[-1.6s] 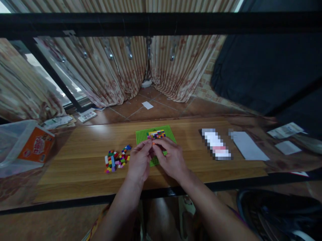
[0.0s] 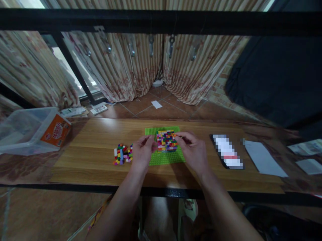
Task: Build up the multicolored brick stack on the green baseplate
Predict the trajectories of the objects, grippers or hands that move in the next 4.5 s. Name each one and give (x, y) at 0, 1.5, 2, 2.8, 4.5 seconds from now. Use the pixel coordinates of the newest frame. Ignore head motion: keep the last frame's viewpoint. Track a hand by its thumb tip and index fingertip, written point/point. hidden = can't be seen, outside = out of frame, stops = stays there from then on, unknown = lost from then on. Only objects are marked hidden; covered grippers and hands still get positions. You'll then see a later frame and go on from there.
left hand: (157, 136)/(156, 139) (172, 158)/(171, 147) (172, 158)/(171, 147) (161, 153)/(162, 150) (159, 153)/(159, 145)
right hand: (176, 137)/(173, 137) (170, 143)/(172, 140) (170, 143)/(172, 140) (173, 135)/(174, 131) unknown

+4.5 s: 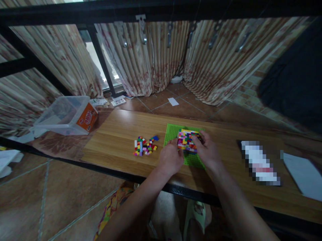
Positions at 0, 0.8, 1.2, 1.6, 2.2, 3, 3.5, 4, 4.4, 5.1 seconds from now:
left hand: (180, 150)/(179, 142) (181, 150)/(179, 140) (186, 156)/(186, 136) (185, 155)/(188, 138) (185, 156)/(188, 137) (187, 156)/(188, 138) (179, 147)/(182, 134) (139, 125)/(138, 121) (142, 126)/(140, 122) (177, 146)/(182, 147)

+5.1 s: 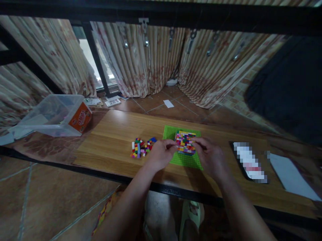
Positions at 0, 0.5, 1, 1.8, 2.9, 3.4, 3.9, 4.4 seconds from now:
left hand: (176, 148)/(180, 148) (183, 153)/(188, 154) (184, 154)/(189, 154) (184, 154)/(188, 155) (185, 155)/(186, 154) (185, 154)/(187, 153) stops
right hand: (194, 143)/(189, 141) (188, 147)/(183, 147) (191, 144)/(188, 142) stops

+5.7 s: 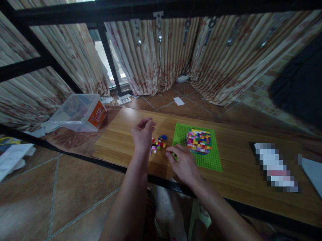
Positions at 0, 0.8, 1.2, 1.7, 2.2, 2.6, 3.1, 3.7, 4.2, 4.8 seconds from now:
small pink brick: hidden hidden hidden (180, 148) (192, 141) (192, 141) hidden hidden hidden hidden
left hand: (153, 122)/(153, 120) (142, 120)/(141, 119) (145, 120)/(144, 119) (165, 128)/(165, 129) (190, 148)/(193, 149) (193, 152)/(198, 151) (197, 154)/(200, 155) (197, 154)/(202, 154) (197, 153)/(201, 155) (196, 151)/(198, 155)
right hand: (169, 153)/(165, 154) (159, 155)/(156, 155) (162, 159)/(156, 159) (180, 150)/(175, 148) (200, 142)/(195, 143) (197, 143)/(193, 143) (203, 142)/(204, 135) (199, 142)/(204, 133) (200, 142)/(204, 132) (200, 138)/(204, 132)

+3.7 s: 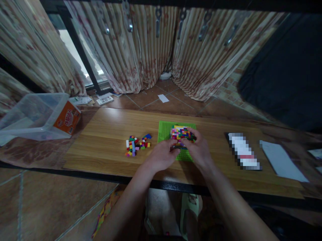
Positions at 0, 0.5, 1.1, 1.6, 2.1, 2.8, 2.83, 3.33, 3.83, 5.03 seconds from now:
left hand: (180, 151)/(185, 150) (180, 150)/(184, 151) (179, 148)/(182, 151) (179, 149)/(183, 149) (180, 148)/(182, 150) (178, 148)/(181, 149) (178, 148)/(181, 149) (179, 140)/(183, 140) stops
right hand: (182, 138)/(186, 129) (182, 138)/(185, 128) (182, 134)/(186, 128) (180, 136)/(185, 128) (183, 133)/(185, 128) (183, 133)/(184, 128) (183, 134)/(184, 128) (183, 135)/(185, 129) (184, 135)/(185, 129) (135, 159)/(133, 155)

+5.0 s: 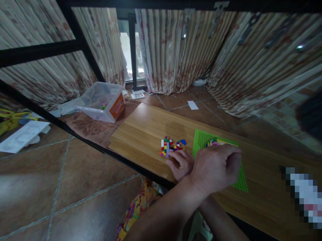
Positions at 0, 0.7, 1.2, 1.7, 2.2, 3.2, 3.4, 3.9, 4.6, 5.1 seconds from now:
blue brick: (183, 143) (183, 143) (183, 143) (183, 143) (183, 143) (183, 143) (183, 143) (183, 143) (185, 142) (196, 142)
small purple brick: (168, 156) (171, 156) (171, 156) (181, 160) (191, 164) (173, 155) (173, 155) (173, 155) (173, 155) hidden
left hand: (236, 156)/(244, 159) (230, 156)/(237, 159) (234, 156)/(242, 158) (224, 147)/(231, 149) (195, 130)/(197, 131) (177, 121)/(177, 120) (177, 122)/(177, 121) (178, 129)/(179, 127) (177, 131)/(178, 131) (197, 142)/(198, 144)
right hand: (168, 159)/(166, 155) (177, 159)/(174, 159) (172, 157)/(171, 158) unknown

